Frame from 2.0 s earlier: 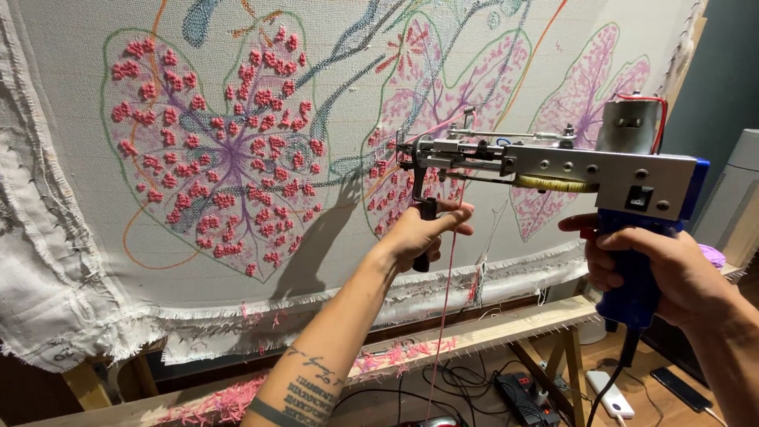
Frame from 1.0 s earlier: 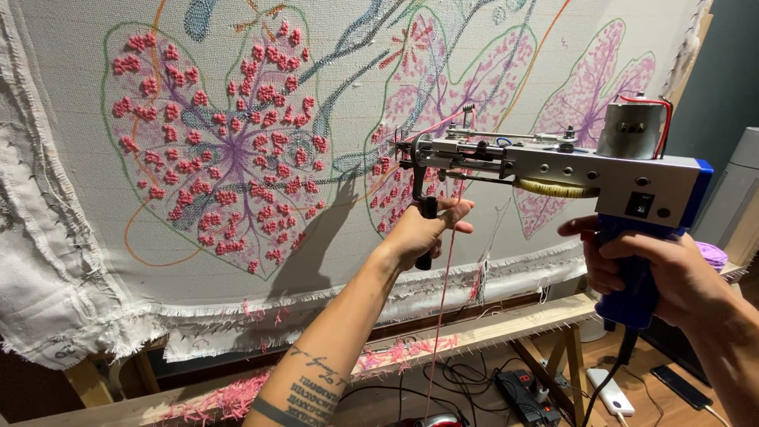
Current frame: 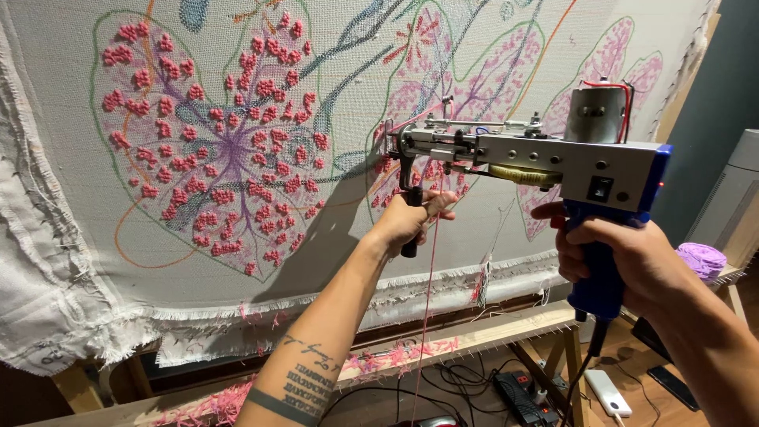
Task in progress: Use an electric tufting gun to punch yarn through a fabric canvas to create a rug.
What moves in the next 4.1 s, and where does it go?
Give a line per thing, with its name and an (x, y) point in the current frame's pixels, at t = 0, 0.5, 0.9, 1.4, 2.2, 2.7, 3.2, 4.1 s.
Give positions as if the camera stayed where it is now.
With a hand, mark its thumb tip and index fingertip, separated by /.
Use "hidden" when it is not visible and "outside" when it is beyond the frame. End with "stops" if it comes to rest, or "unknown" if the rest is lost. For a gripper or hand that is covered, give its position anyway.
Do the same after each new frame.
silver and blue electric tufting gun: (541, 160) (497, 153) (503, 140) (538, 144) (617, 160) (610, 170) (589, 179) (571, 177)
pink yarn strand: (434, 243) (412, 236) (416, 234) (446, 237) (495, 228) (489, 232) (479, 239) (459, 249)
left hand: (450, 194)/(454, 203) (431, 179)/(434, 180) (433, 171)/(433, 174) (447, 179)/(453, 182) (397, 134)/(381, 138) (384, 136)/(380, 134) (420, 194)/(408, 194) (475, 218)/(473, 221)
right hand: (569, 234)/(541, 220) (508, 218)/(495, 208) (508, 210)/(501, 200) (565, 220)/(546, 202) (640, 247)/(593, 215) (639, 260)/(591, 231) (627, 263)/(580, 237) (608, 254)/(567, 238)

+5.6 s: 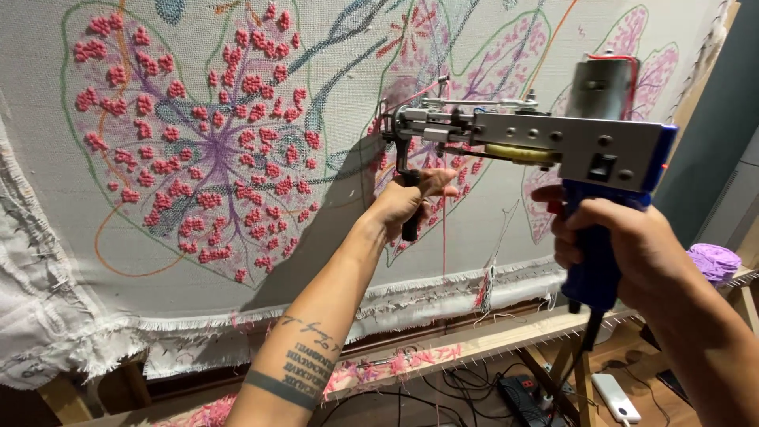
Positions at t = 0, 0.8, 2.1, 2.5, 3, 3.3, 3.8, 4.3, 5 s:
silver and blue electric tufting gun: (540, 135) (562, 157) (494, 149) (520, 138) (575, 149) (579, 150) (543, 155) (509, 149) (502, 137)
pink yarn strand: (444, 231) (452, 246) (456, 235) (446, 231) (461, 237) (467, 242) (449, 248) (447, 239) (455, 236)
left hand: (451, 175)/(453, 179) (469, 208)/(467, 211) (432, 180)/(433, 184) (438, 181)/(446, 170) (471, 189)/(477, 191) (473, 205)/(472, 208) (459, 212)/(455, 215) (448, 193)/(448, 195) (436, 177)/(439, 179)
right hand: (571, 218)/(544, 205) (612, 246)/(578, 227) (497, 221)/(487, 217) (533, 218)/(511, 206) (615, 237)/(572, 219) (622, 241)/(577, 218) (581, 239)/(549, 221) (535, 229)/(512, 214) (510, 216)/(497, 209)

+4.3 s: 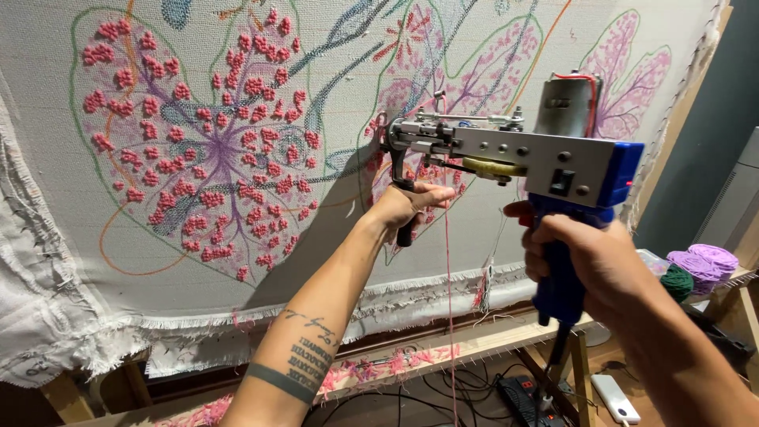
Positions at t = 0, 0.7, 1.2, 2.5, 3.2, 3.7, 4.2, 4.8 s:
silver and blue electric tufting gun: (510, 152) (503, 139) (556, 162) (579, 219) (581, 223) (594, 221) (613, 225) (672, 216)
pink yarn strand: (447, 241) (455, 238) (462, 236) (510, 241) (506, 246) (518, 246) (527, 251) (597, 241)
left hand: (448, 195)/(448, 197) (436, 179)/(439, 181) (462, 193)/(470, 196) (366, 117)/(363, 117) (407, 153)/(368, 144) (406, 199)/(403, 202) (436, 242)/(425, 204) (425, 202)/(424, 147)
right hand: (536, 231)/(513, 216) (511, 218)/(498, 211) (589, 248)/(555, 226) (591, 298)/(561, 280) (594, 305)/(556, 275) (606, 304)/(567, 270) (626, 312)/(588, 280) (678, 307)/(645, 276)

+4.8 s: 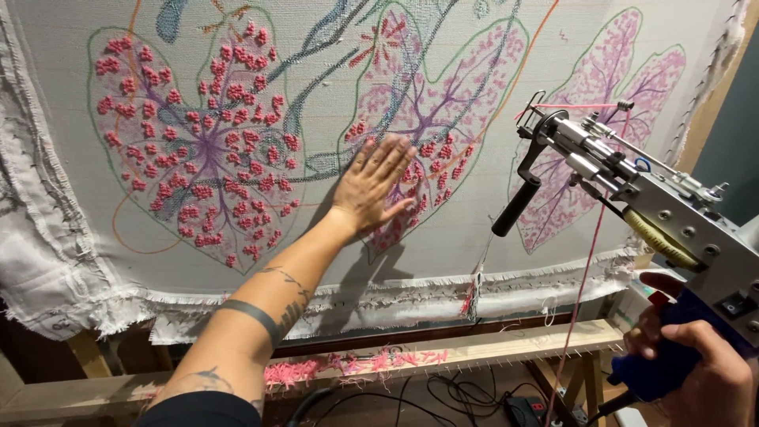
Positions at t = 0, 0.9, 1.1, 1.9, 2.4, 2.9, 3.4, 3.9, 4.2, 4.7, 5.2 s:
silver and blue electric tufting gun: (678, 225) (597, 255) (574, 261) (568, 259) (580, 254) (604, 262) (595, 237) (565, 172) (552, 168) (502, 145) (506, 128)
pink yarn strand: (592, 249) (481, 292) (454, 299) (451, 294) (459, 287) (476, 293) (485, 278) (460, 247) (456, 243) (444, 234) (462, 233)
left hand: (414, 200)/(410, 147) (478, 259)/(489, 244) (456, 270)/(465, 266) (449, 258)/(452, 260) (453, 243)/(463, 258) (475, 244)/(485, 256) (489, 232)/(485, 241) (475, 205)/(465, 202) (471, 203)/(462, 203) (453, 182)/(447, 182) (456, 169)/(457, 169)
right hand: (674, 329)/(646, 292) (632, 337)/(600, 303) (609, 337)/(580, 311) (600, 336)/(574, 321) (599, 312)/(584, 302) (633, 329)/(621, 334) (611, 300)/(603, 305) (578, 245)/(564, 237) (556, 239)/(548, 233) (482, 204)/(487, 207) (485, 183)/(492, 188)

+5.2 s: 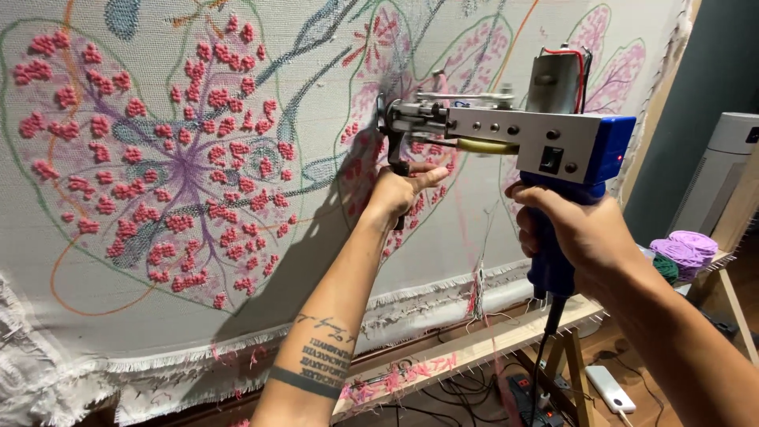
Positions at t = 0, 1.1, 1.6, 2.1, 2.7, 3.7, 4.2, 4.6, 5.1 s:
silver and blue electric tufting gun: (508, 130) (604, 162) (561, 160) (510, 152) (529, 141) (591, 169) (624, 187) (640, 214) (624, 182)
pink yarn strand: (455, 237) (478, 257) (479, 253) (465, 244) (496, 237) (520, 253) (527, 267) (526, 281) (532, 253)
left hand: (444, 173)/(440, 173) (484, 219)/(483, 221) (473, 213)/(473, 216) (444, 184)/(447, 187) (452, 179)/(458, 178) (482, 199)/(502, 184) (489, 225)/(518, 211) (523, 241)/(527, 246) (398, 133)/(420, 137)
right hand: (519, 190)/(521, 194) (647, 238)/(598, 220) (596, 231)/(571, 227) (523, 220)/(513, 221) (553, 214)/(538, 212) (629, 250)/(590, 229) (654, 264)/(622, 242) (670, 292)/(639, 260) (662, 267)/(614, 246)

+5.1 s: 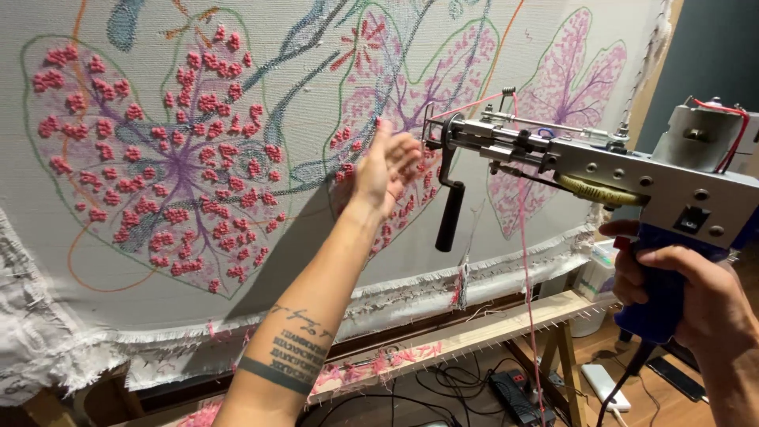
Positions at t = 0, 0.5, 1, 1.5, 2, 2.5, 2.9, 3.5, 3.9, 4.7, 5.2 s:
silver and blue electric tufting gun: (614, 172) (601, 167) (576, 173) (587, 170) (583, 156) (498, 107) (455, 139) (495, 187) (500, 164) (543, 197) (583, 168)
pink yarn strand: (523, 243) (513, 244) (490, 259) (492, 255) (480, 240) (485, 231) (464, 227) (434, 236) (394, 252) (430, 287) (453, 261)
left hand: (392, 125)/(415, 129) (421, 201)/(431, 198) (466, 213)/(484, 212) (480, 216)/(488, 205) (457, 182)/(471, 191) (383, 154)/(398, 158) (358, 178)/(369, 178) (385, 201)/(396, 203) (392, 197)/(400, 199) (442, 226)/(452, 232) (478, 204)/(476, 215)
right hand: (648, 256)/(605, 236) (634, 243)/(594, 227) (619, 246)/(579, 230) (630, 245)/(595, 224) (595, 231)/(563, 223) (564, 291)/(590, 311) (603, 76)/(592, 84) (582, 170)/(570, 156) (585, 123)/(525, 157) (566, 247)/(549, 246) (606, 232)/(586, 235)

